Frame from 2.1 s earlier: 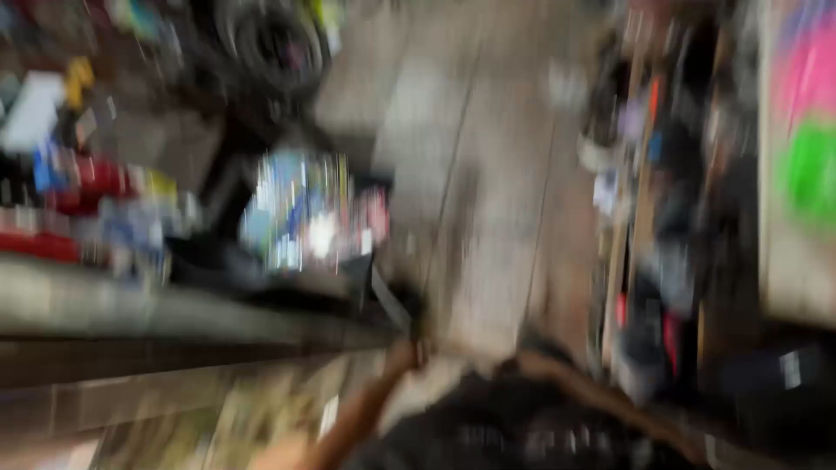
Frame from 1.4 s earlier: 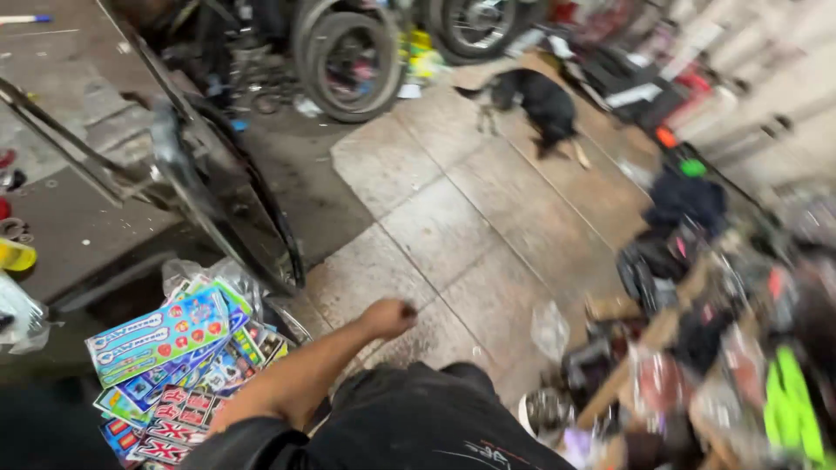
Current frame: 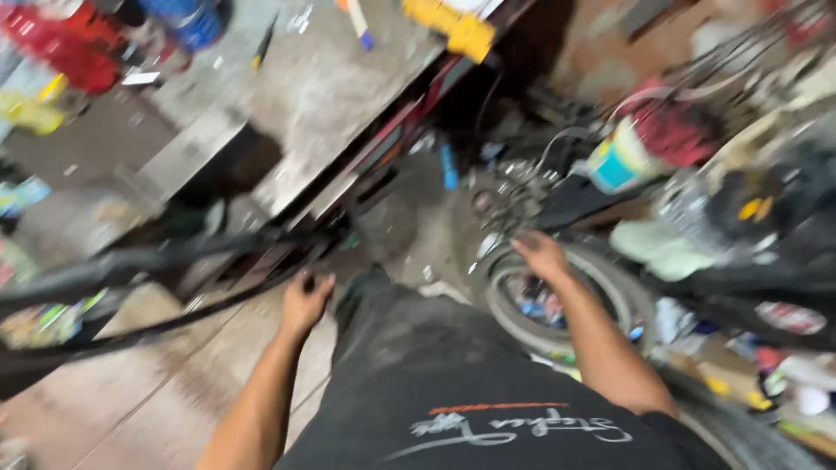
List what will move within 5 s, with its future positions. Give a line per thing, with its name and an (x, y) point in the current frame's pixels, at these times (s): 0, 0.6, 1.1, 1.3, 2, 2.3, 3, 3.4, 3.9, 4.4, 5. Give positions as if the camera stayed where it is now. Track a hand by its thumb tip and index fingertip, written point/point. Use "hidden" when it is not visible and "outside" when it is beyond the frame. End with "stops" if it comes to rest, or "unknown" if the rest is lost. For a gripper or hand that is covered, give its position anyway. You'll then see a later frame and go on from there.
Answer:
yellow and grey die grinder: (428, 13) (418, 1) (411, 39) (294, 160) (276, 348) (269, 312) (257, 307) (256, 291) (267, 313) (257, 304) (261, 312)
left hand: (333, 272)/(313, 263) (348, 204)/(335, 204) (411, 109)/(380, 90) (348, 158)/(324, 143) (342, 377)/(329, 362) (355, 347)/(321, 334) (335, 337)/(311, 329) (332, 327)/(305, 315) (346, 341)/(318, 329) (335, 333)/(307, 322) (345, 340)/(309, 329)
right hand: (509, 246)/(516, 240) (448, 58)/(450, 9) (453, 119)/(439, 52) (383, 182)/(343, 141) (222, 227)/(189, 212) (222, 218)/(189, 200) (223, 218)/(189, 200) (218, 221)/(184, 199) (221, 220)/(185, 202) (222, 222)/(181, 200) (228, 216)/(190, 199)

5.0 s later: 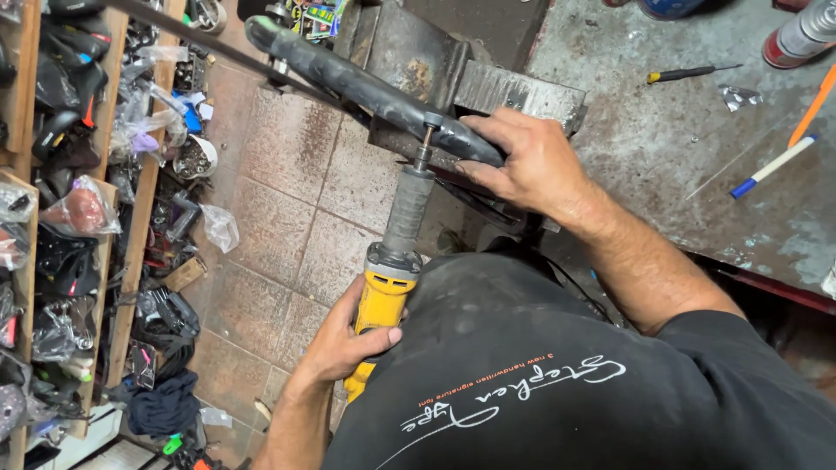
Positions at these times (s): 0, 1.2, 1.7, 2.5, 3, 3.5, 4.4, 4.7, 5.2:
yellow and grey die grinder: (391, 273) (388, 281) (391, 277) (384, 294) (398, 280) (390, 295) (396, 286) (390, 290) (380, 288)
left hand: (398, 337)/(396, 285) (392, 341)/(393, 286) (394, 343)/(392, 287) (393, 356)/(392, 303) (398, 343)/(397, 280) (393, 359)/(394, 304) (395, 345)/(394, 288) (389, 352)/(389, 295) (388, 352)/(388, 300)
right hand: (467, 166)/(468, 125) (457, 167)/(461, 121) (459, 170)/(459, 127) (457, 165)/(460, 123) (454, 172)/(458, 130) stops

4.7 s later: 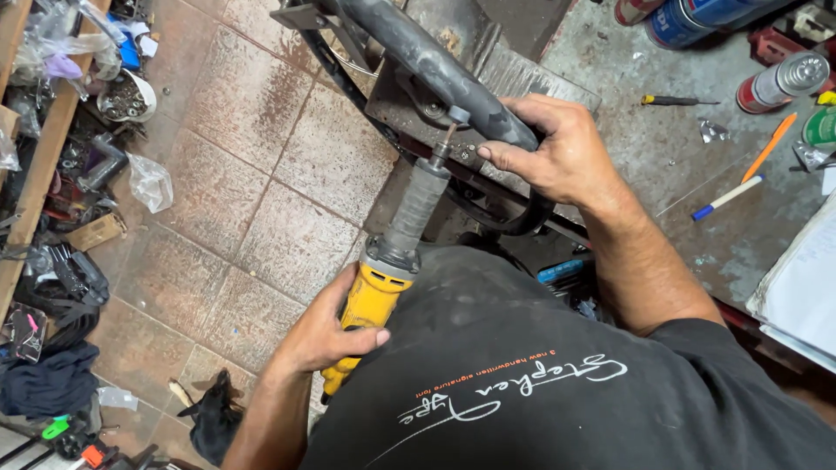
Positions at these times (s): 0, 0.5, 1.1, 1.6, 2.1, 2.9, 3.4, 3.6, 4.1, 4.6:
right hand: (480, 150)/(486, 106) (480, 150)/(490, 106) (476, 152)/(482, 109) (496, 151)/(491, 124) (486, 158)/(491, 114) (498, 144)/(502, 100) (496, 147)/(499, 101) (498, 144)/(504, 96) (494, 148)/(504, 97) (487, 151)/(503, 96)

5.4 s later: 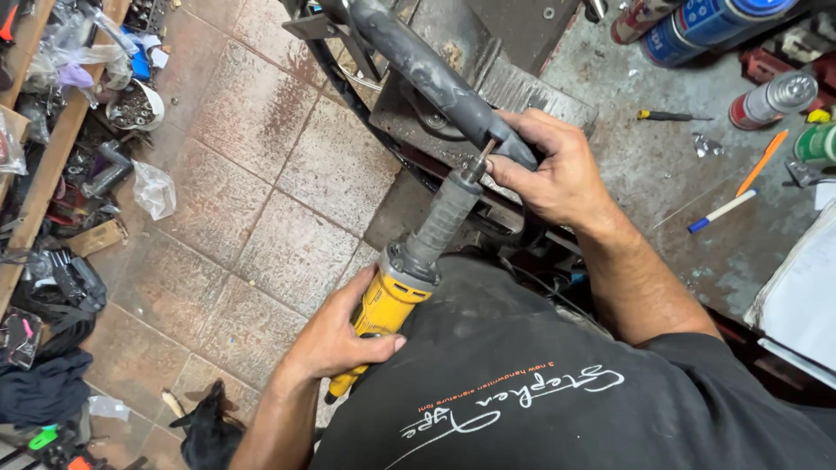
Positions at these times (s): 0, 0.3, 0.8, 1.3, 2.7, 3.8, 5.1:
yellow and grey die grinder: (404, 279) (392, 283) (385, 277) (387, 282) (388, 264) (398, 277) (386, 274)
left hand: (389, 343)/(385, 282) (391, 340)/(389, 279) (383, 338)/(377, 273) (384, 344)/(382, 283) (387, 328)/(384, 262) (386, 334)/(384, 268) (384, 338)/(381, 271)
right hand: (483, 164)/(489, 118) (494, 158)/(486, 127) (498, 161)/(489, 139) (504, 155)/(495, 148) (514, 143)/(504, 148) (521, 139)/(507, 151) (523, 141)/(506, 152)

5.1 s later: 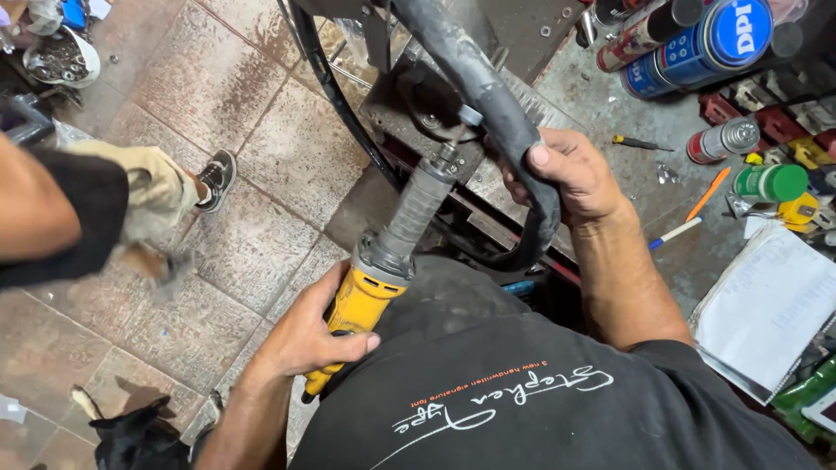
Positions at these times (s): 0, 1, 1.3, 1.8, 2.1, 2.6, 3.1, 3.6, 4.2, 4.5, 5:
yellow and grey die grinder: (378, 273) (377, 273) (372, 273) (372, 275) (383, 275) (378, 276) (386, 272) (392, 282) (396, 282) (396, 280) (390, 284)
right hand: (535, 153)/(514, 162) (498, 172)/(506, 131) (499, 172)/(509, 130) (503, 171)/(511, 125) (503, 166)/(514, 121) (521, 147)/(524, 116) (524, 148)/(528, 116) (525, 152)/(533, 110) (512, 159)/(530, 113) (509, 157)/(530, 113) (517, 175)/(510, 145)

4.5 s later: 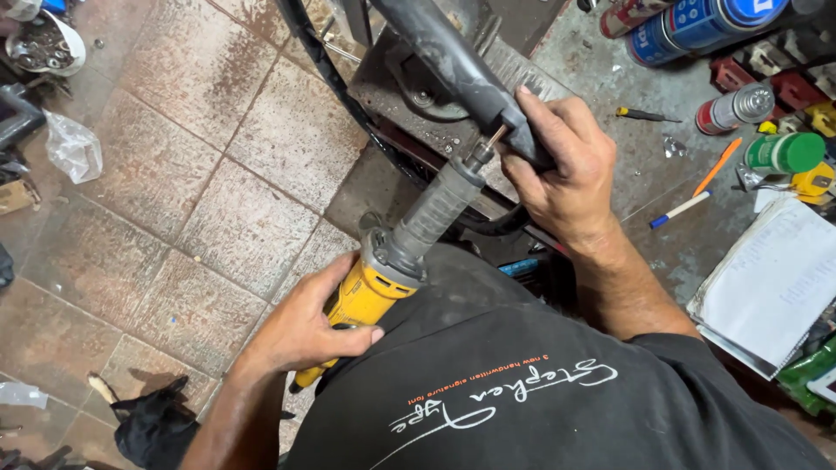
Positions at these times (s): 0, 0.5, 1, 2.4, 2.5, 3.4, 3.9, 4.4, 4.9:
yellow and grey die grinder: (388, 272) (382, 276) (378, 276) (379, 271) (376, 271) (370, 273) (372, 271) (375, 262) (368, 257)
left hand: (375, 332)/(366, 255) (372, 338)/(361, 255) (364, 340)/(366, 268) (369, 327)/(371, 251) (365, 326)/(374, 253) (361, 333)/(366, 256) (357, 337)/(362, 258) (351, 332)/(355, 257) (346, 325)/(354, 250)
right hand: (501, 141)/(521, 93) (509, 160)/(502, 127) (514, 153)/(513, 126) (530, 145)/(498, 136) (525, 148)/(502, 134) (493, 157)/(505, 106) (492, 155)/(510, 105) (501, 148)/(517, 107) (503, 159)/(519, 110)

